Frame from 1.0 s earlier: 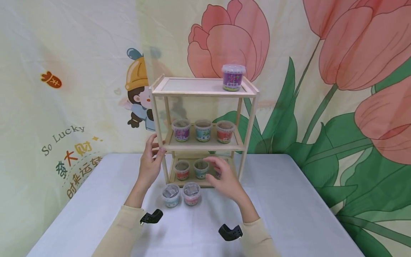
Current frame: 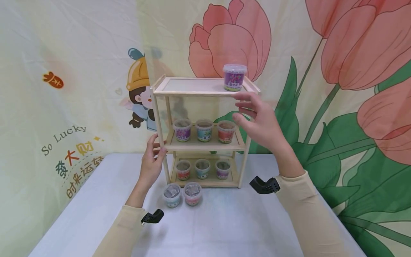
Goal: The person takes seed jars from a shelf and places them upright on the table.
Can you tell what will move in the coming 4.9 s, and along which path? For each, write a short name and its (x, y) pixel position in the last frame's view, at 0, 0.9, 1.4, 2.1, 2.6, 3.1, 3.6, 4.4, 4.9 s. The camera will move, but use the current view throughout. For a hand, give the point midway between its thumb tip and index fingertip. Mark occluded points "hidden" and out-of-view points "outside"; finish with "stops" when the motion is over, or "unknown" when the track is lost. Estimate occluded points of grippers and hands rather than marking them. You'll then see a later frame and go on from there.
purple seed jar: (234, 77) (234, 77) (234, 77) (232, 77) (232, 77) (232, 76) (232, 75) (235, 80) (232, 87)
right hand: (233, 105) (245, 69) (234, 71) (226, 72) (225, 73) (225, 71) (226, 70) (229, 77) (226, 86)

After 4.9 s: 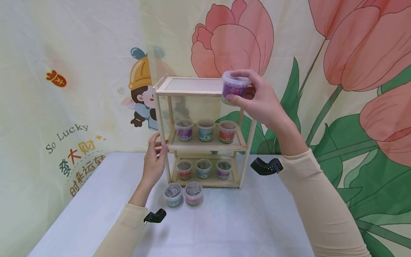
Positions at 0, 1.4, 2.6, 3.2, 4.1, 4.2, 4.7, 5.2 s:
purple seed jar: (235, 87) (226, 130) (223, 157) (220, 168) (217, 179) (217, 180) (216, 183) (214, 186)
right hand: (229, 86) (220, 130) (218, 158) (214, 169) (211, 181) (211, 182) (210, 186) (209, 189)

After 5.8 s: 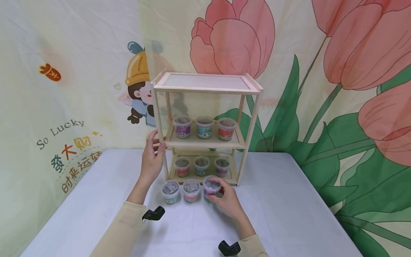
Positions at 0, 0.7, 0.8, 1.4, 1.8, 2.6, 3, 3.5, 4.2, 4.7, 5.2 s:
right hand: (206, 189) (206, 191) (206, 192) (206, 192) (206, 192) (210, 183) (206, 165) (192, 144) (183, 131) (178, 126) (175, 126)

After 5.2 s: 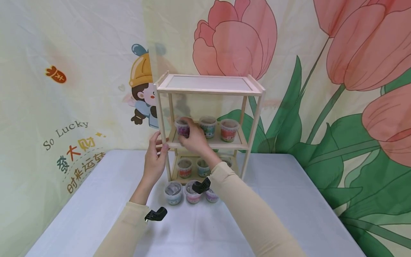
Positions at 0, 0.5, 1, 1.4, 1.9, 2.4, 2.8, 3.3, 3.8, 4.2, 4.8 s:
purple seed jar: (184, 128) (183, 129) (183, 129) (183, 130) (182, 133) (189, 136) (194, 139) (205, 144) (215, 153) (224, 159) (233, 167)
right hand: (178, 127) (179, 128) (178, 129) (178, 129) (177, 133) (184, 136) (190, 140) (200, 147) (210, 155) (220, 161) (230, 169)

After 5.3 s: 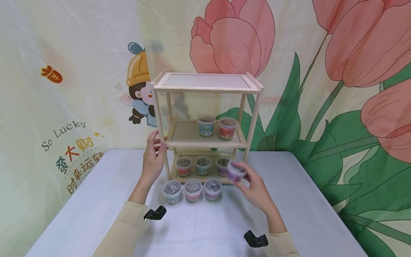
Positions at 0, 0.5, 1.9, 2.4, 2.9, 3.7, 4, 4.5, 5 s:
purple seed jar: (236, 171) (237, 176) (234, 187) (233, 189) stops
right hand: (233, 174) (234, 179) (230, 189) (229, 191) (229, 192) (231, 186) (226, 172) (217, 147) (207, 135)

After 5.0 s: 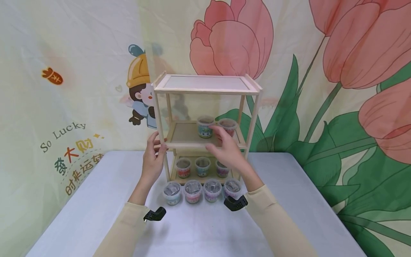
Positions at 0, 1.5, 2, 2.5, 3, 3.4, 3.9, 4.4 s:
teal seed jar: (205, 127) (202, 127) (200, 128) (209, 135) (223, 140) (237, 146) (251, 156) (256, 163)
right hand: (206, 136) (198, 126) (196, 129) (204, 136) (219, 142) (233, 148) (248, 158) (253, 165)

